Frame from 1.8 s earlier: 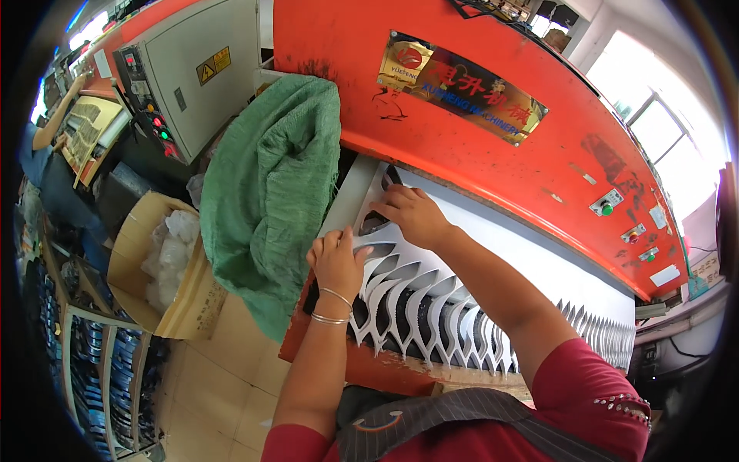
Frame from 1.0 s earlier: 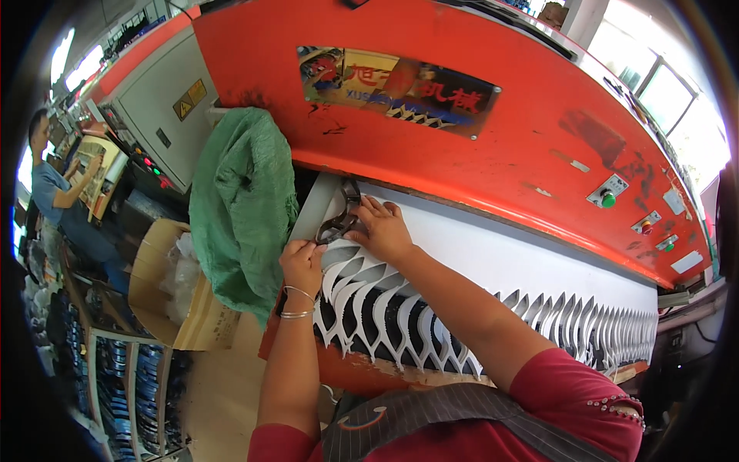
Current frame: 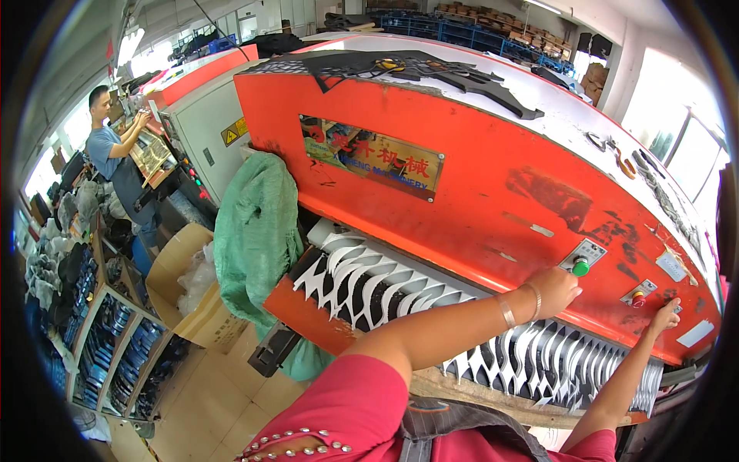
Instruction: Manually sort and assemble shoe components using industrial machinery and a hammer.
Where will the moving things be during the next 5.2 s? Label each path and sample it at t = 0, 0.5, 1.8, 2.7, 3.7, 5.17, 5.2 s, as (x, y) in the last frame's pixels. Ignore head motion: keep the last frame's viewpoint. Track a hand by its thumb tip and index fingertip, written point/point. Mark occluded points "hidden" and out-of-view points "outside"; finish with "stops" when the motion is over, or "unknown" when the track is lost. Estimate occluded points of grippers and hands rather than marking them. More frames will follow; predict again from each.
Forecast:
curved steel cutting die: hidden hidden (319, 260) (289, 342) (275, 370) (268, 360) (267, 362)
left hand: (579, 288)/(566, 293) (500, 340)/(488, 341) (294, 277)/(287, 259) (317, 371)/(324, 343) (317, 401)/(324, 384) (261, 381)/(278, 385) (254, 381)/(271, 391)
right hand: (677, 296)/(674, 317) (679, 299)/(674, 309) (310, 292)/(310, 288) (327, 350)/(335, 322) (321, 398)/(322, 370) (311, 372)/(305, 374) (302, 376)/(304, 379)

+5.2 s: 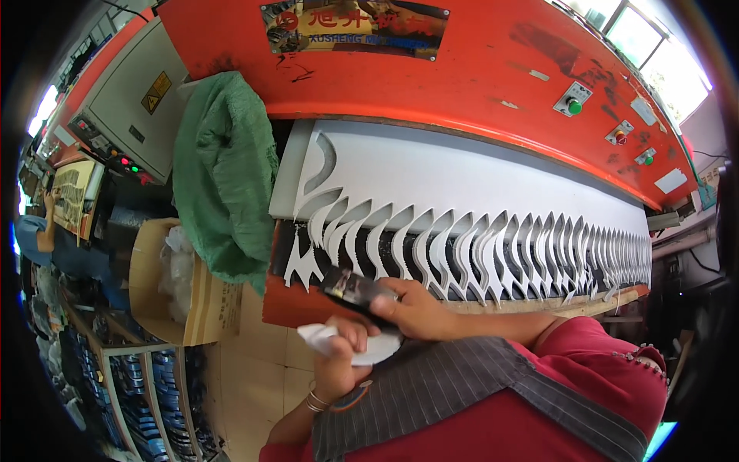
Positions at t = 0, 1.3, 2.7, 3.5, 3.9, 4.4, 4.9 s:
curved steel cutting die: (358, 292) (334, 153) (362, 122) (362, 122) (362, 122) (333, 151) (419, 244)
stack of white curved cut pieces: (349, 342) (326, 212) (442, 149) (431, 244) (424, 256) (335, 221) (392, 267)
left hand: (330, 336)/(350, 336) (335, 218)/(327, 210) (462, 160)/(446, 153) (461, 252)/(455, 242) (454, 262)/(452, 255) (360, 224)/(356, 217) (420, 282)/(399, 246)
right hand: (376, 296)/(370, 301) (354, 188)/(360, 146) (557, 150)/(574, 130) (659, 133)/(665, 129) (468, 109)/(465, 80) (346, 169)/(333, 162) (431, 249)/(419, 221)

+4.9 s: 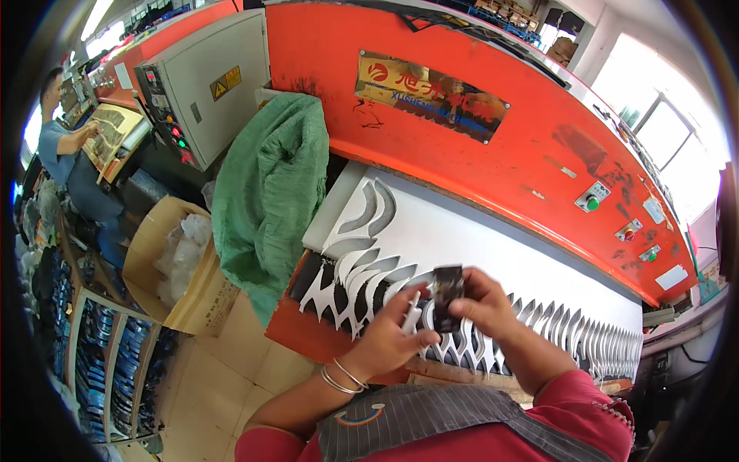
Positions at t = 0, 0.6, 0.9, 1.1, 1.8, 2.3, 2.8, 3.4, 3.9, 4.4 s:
curved steel cutting die: (447, 298) (515, 408) (544, 419) (542, 429) (486, 453) (497, 456) (470, 456) hidden hidden hidden
stack of white curved cut pieces: (412, 314) (490, 413) (522, 427) (518, 439) outside outside outside outside outside outside
left hand: (434, 332)/(422, 299) (514, 425)/(505, 404) (547, 432)/(535, 412) (546, 437)/(531, 421) (508, 456)/(490, 444) (513, 459)/(492, 449) (485, 450)/(473, 446) outside outside outside
right hand: (452, 306)/(445, 281) (511, 414)/(496, 398) (535, 422)/(524, 412) (533, 427)/(521, 419) (499, 450)/(486, 444) (500, 450)/(500, 439) (486, 453)/(477, 443) (533, 317)/(517, 312) (525, 359)/(518, 341) outside

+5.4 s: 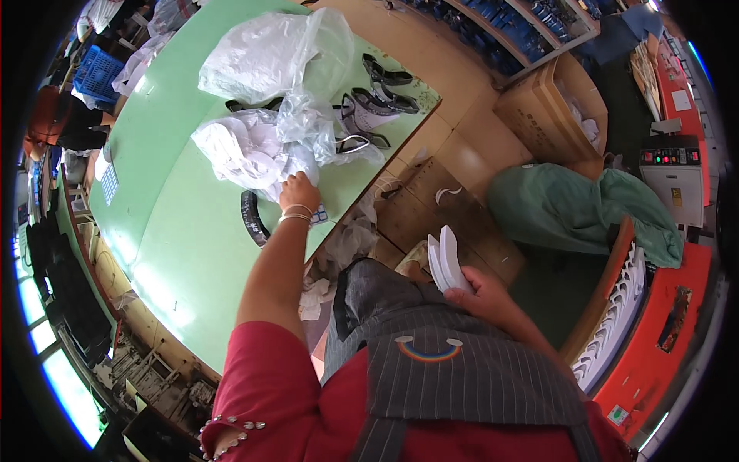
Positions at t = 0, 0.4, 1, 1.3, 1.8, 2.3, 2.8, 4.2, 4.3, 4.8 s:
curved steel cutting die: hidden hidden hidden hidden hidden hidden hidden (580, 284) (521, 245) (211, 182)
stack of white curved cut pieces: (447, 262) (446, 261) (433, 258) (379, 246) (281, 238) (241, 170) hidden hidden hidden hidden
small clear plastic bag of white pieces: (242, 150) (240, 148) (235, 151) (216, 159) (267, 254) (240, 183) (179, 170) (200, 196) stops
left hand: (314, 185)/(303, 180) (262, 175)/(260, 167) (203, 139)/(207, 142) (172, 130)/(187, 133) (199, 216)/(232, 215) (142, 149)/(178, 137) (128, 160)/(134, 156) (480, 263)/(471, 247) (489, 247)/(490, 247) (227, 188)/(202, 178)
right hand: (448, 294)/(452, 283) (445, 296)/(450, 279) (432, 300)/(437, 267) (397, 302)/(389, 262) (256, 211)/(264, 223) (227, 193)/(252, 176) (580, 217)/(591, 202) (569, 312)/(576, 303) (520, 283)/(529, 275) (455, 291)/(458, 278)

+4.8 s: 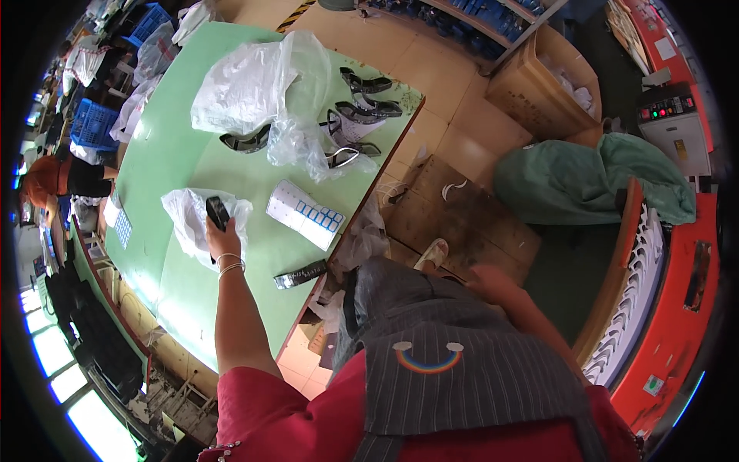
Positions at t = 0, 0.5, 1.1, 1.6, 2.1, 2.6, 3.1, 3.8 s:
curved steel cutting die: (217, 214) (234, 232) hidden hidden hidden hidden hidden hidden
curved black steel cutting die: (300, 275) (310, 271) (579, 305) (634, 344) (647, 323) (665, 265) (663, 264) (658, 267)
left hand: (233, 217)/(209, 211) (306, 290)/(287, 262) (478, 276)/(487, 249) (606, 306)/(616, 294) (640, 261)/(643, 257) stops
right hand: (467, 284)/(468, 270) (480, 289)/(485, 284) (527, 283)/(542, 249) (612, 346)/(623, 340) (623, 328)/(628, 323) (641, 271)/(652, 273) (636, 261)/(647, 277) (639, 262)/(644, 274)

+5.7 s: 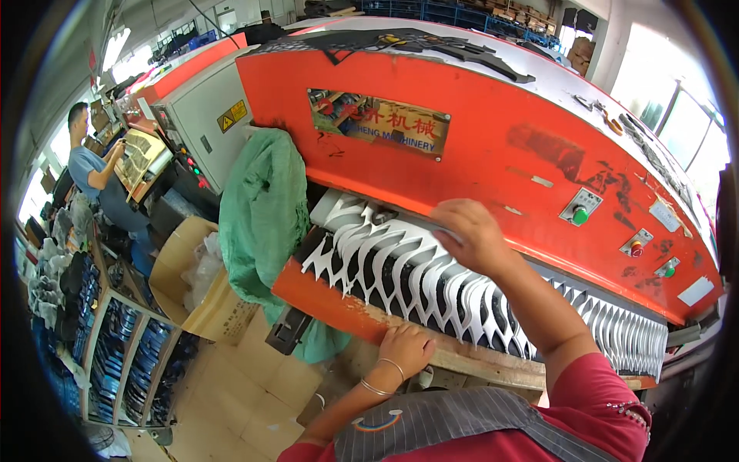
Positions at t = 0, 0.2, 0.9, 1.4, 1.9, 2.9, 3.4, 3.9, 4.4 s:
curved black steel cutting die: (383, 216) (383, 216) (419, 268) (418, 376) (459, 423) (570, 335) (545, 359) (538, 356) (535, 358)
hammer with green and yellow handle: hidden hidden hidden (716, 249) (716, 249) (716, 249) (710, 236) (714, 289) (560, 366)
left hand: (432, 342)/(425, 340) (409, 339)/(403, 331) (387, 308)/(374, 268) (413, 405)/(426, 375) (452, 448)/(455, 426) (567, 349)/(561, 328) (528, 383)/(526, 369) (522, 379)/(518, 367) (520, 377)/(515, 364)
right hand: (459, 230)/(458, 209) (406, 242)/(394, 231) (417, 275)/(423, 257) (420, 408)/(418, 376) (447, 441)/(456, 425) unknown

